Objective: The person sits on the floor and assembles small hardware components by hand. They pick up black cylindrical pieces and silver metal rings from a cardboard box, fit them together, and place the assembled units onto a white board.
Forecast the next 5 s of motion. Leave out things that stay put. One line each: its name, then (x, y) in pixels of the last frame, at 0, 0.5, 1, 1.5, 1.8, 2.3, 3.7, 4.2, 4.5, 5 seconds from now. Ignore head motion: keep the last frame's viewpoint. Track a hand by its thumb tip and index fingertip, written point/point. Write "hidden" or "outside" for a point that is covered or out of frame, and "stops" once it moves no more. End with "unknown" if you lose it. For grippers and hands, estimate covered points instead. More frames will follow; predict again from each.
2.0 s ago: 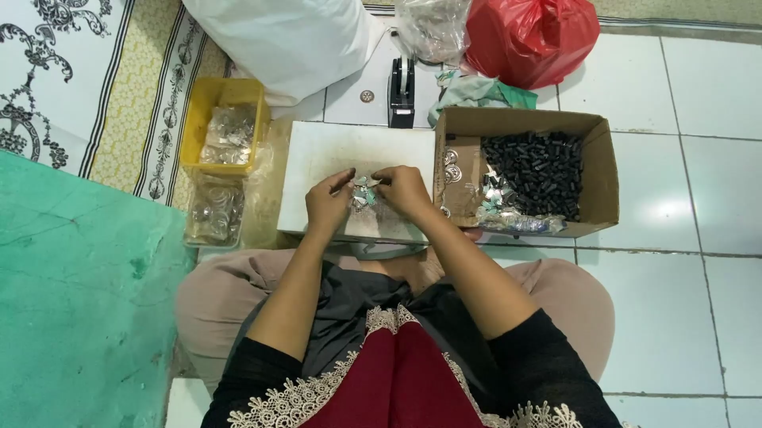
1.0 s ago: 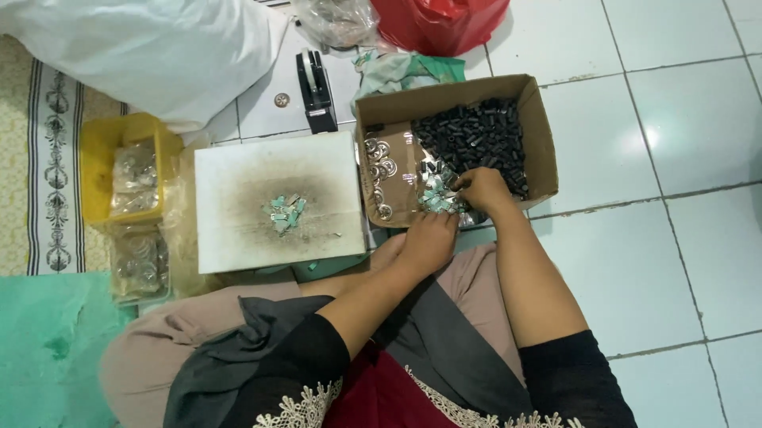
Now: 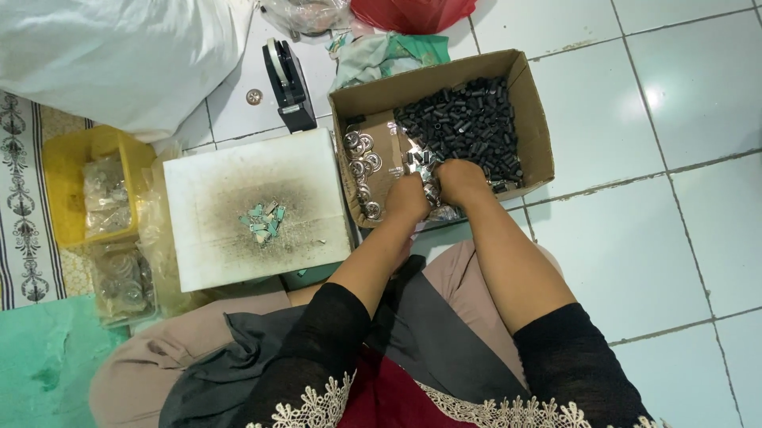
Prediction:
bunch of small silver and green metal pieces: hidden (431, 180) (432, 175) (427, 170) (404, 183) (283, 210) hidden hidden hidden hidden
left hand: (419, 200)/(416, 188) (419, 194)/(419, 188) (428, 183)/(426, 172) (426, 170)/(422, 164) (393, 188)/(389, 176) (277, 219)/(270, 207) (446, 178)/(446, 169) (438, 189)/(431, 167) (438, 186)/(432, 175) (440, 181)/(433, 171)
right hand: (452, 190)/(443, 182) (442, 188)/(437, 182) (437, 175)/(437, 169) (428, 177)/(431, 167) (406, 190)/(407, 180) (289, 214)/(292, 202) (468, 179)/(460, 177) (463, 165)/(460, 174) (459, 162)/(458, 173) (452, 167)/(453, 175)

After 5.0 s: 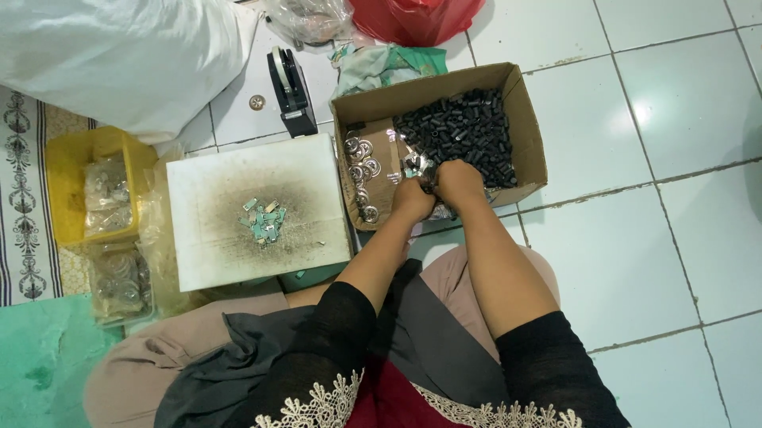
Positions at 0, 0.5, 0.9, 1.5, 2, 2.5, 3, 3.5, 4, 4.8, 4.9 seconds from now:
bunch of small silver and green metal pieces: (429, 182) (434, 185) (432, 178) (366, 188) (247, 216) hidden hidden hidden hidden hidden hidden
left hand: (431, 195)/(425, 185) (432, 188)/(428, 181) (422, 177)/(423, 172) (357, 188)/(357, 178) (240, 225)/(238, 219) (218, 224)/(214, 209) (392, 201)/(397, 194) (418, 187)/(417, 169) (419, 191)/(418, 169) stops
right hand: (444, 182)/(444, 189) (439, 182)/(438, 180) (436, 181)/(437, 172) (370, 195)/(374, 182) (259, 225)/(258, 210) (341, 183)/(327, 171) (452, 161)/(448, 150) (442, 186)/(434, 182) (449, 173)/(438, 161) (439, 184)/(430, 167) (438, 186)/(431, 170)

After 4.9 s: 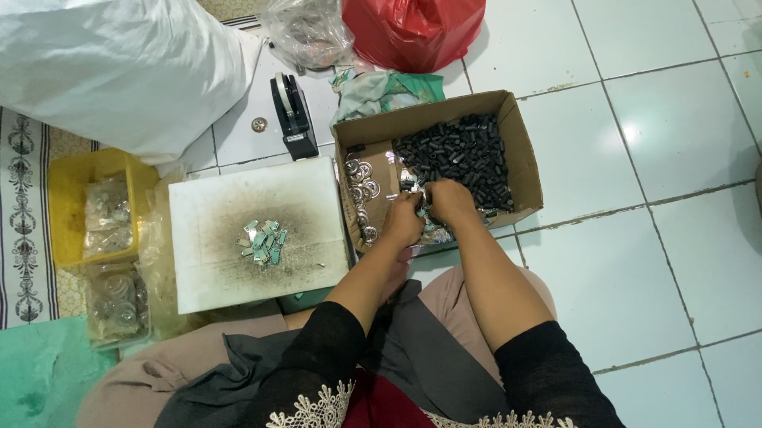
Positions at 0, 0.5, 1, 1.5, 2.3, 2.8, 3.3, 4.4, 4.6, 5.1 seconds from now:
bunch of small silver and green metal pieces: hidden hidden (423, 205) (425, 206) (417, 199) (318, 231) (255, 231) hidden hidden hidden
left hand: (422, 218)/(419, 194) (420, 217)/(418, 196) (420, 218)/(420, 202) (418, 213)/(421, 206) (413, 199)/(414, 192) (313, 232)/(308, 219) (228, 247)/(221, 230) (430, 206)/(433, 199) (430, 219)/(427, 196) (423, 220)/(421, 206)
right hand: (437, 208)/(430, 193) (436, 209)/(427, 193) (431, 213)/(427, 199) (434, 209)/(430, 206) (419, 204)/(420, 198) (319, 230)/(319, 217) (270, 237)/(259, 225) (450, 207)/(435, 191) (445, 203)/(434, 196) (441, 204)/(437, 203)

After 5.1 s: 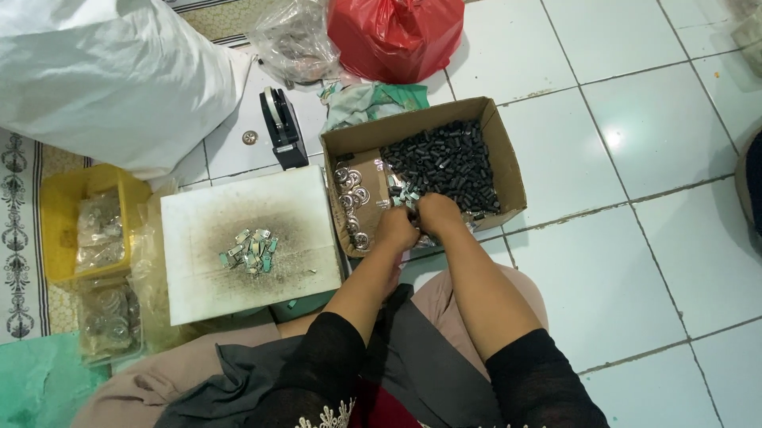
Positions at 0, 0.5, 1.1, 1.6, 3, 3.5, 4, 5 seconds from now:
bunch of small silver and green metal pieces: hidden (413, 214) (416, 212) (415, 211) (289, 241) (238, 247) hidden hidden
left hand: (411, 232)/(409, 218) (407, 228)/(410, 226) (414, 214)/(414, 210) (409, 208)/(407, 203) (286, 246)/(272, 228) (227, 255)/(217, 240) (236, 257)/(232, 244) (403, 219)/(400, 204)
right hand: (429, 215)/(425, 215) (423, 225)/(420, 221) (424, 213)/(418, 205) (420, 208)/(418, 198) (290, 244)/(292, 223) (252, 244)/(237, 236) (367, 206)/(358, 193) (425, 213)/(407, 196)

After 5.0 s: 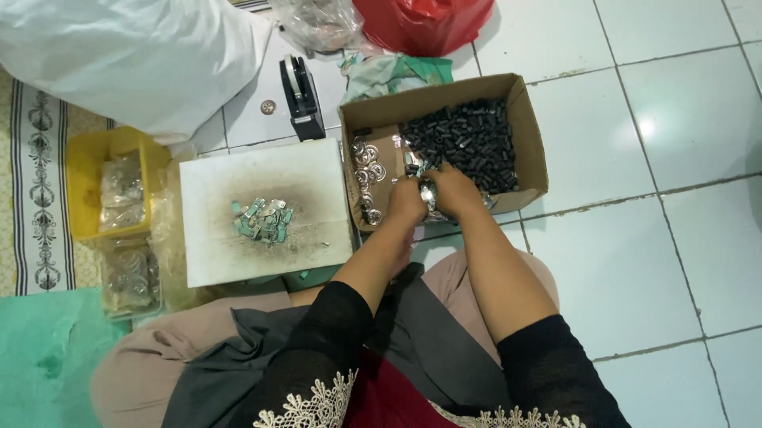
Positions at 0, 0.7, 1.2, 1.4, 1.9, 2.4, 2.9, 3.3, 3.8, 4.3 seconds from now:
bunch of small silver and green metal pieces: hidden hidden (427, 189) (428, 188) (430, 181) (375, 181) (256, 214) (255, 215) hidden hidden
left hand: (420, 202)/(418, 186) (416, 201)/(420, 199) (419, 201)/(426, 194) (422, 195)/(425, 189) (421, 178)/(419, 175) (368, 180)/(367, 174) (250, 222)/(246, 215) (233, 221)/(231, 210) (287, 221)/(286, 209) (428, 198)/(433, 191)
right hand: (444, 196)/(426, 178) (441, 198)/(432, 186) (441, 194)/(437, 188) (438, 195)/(434, 187) (433, 182)/(437, 172) (381, 185)/(383, 178) (261, 220)/(260, 211) (279, 213)/(267, 199) (422, 184)/(416, 172) (436, 208)/(440, 195)

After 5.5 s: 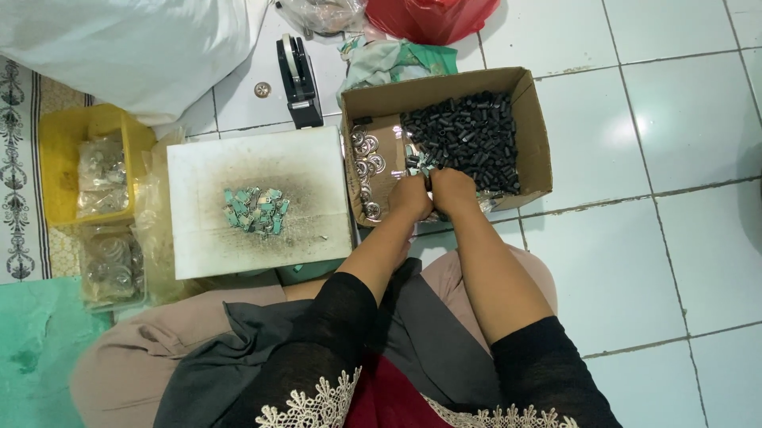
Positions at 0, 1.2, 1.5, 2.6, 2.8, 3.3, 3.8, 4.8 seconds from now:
bunch of small silver and green metal pieces: hidden hidden (432, 185) (409, 175) (356, 198) (247, 204) hidden hidden
left hand: (423, 198)/(421, 189) (424, 201)/(427, 199) (428, 194)/(432, 191) (404, 181)/(397, 169) (349, 199)/(342, 188) (241, 211)/(234, 201) (208, 218)/(199, 201) (248, 231)/(246, 224)
right hand: (441, 184)/(439, 186) (444, 188)/(441, 190) (446, 185)/(442, 190) (418, 177)/(419, 164) (367, 197)/(365, 184) (259, 208)/(256, 196) (318, 189)/(304, 176) (443, 191)/(442, 177)

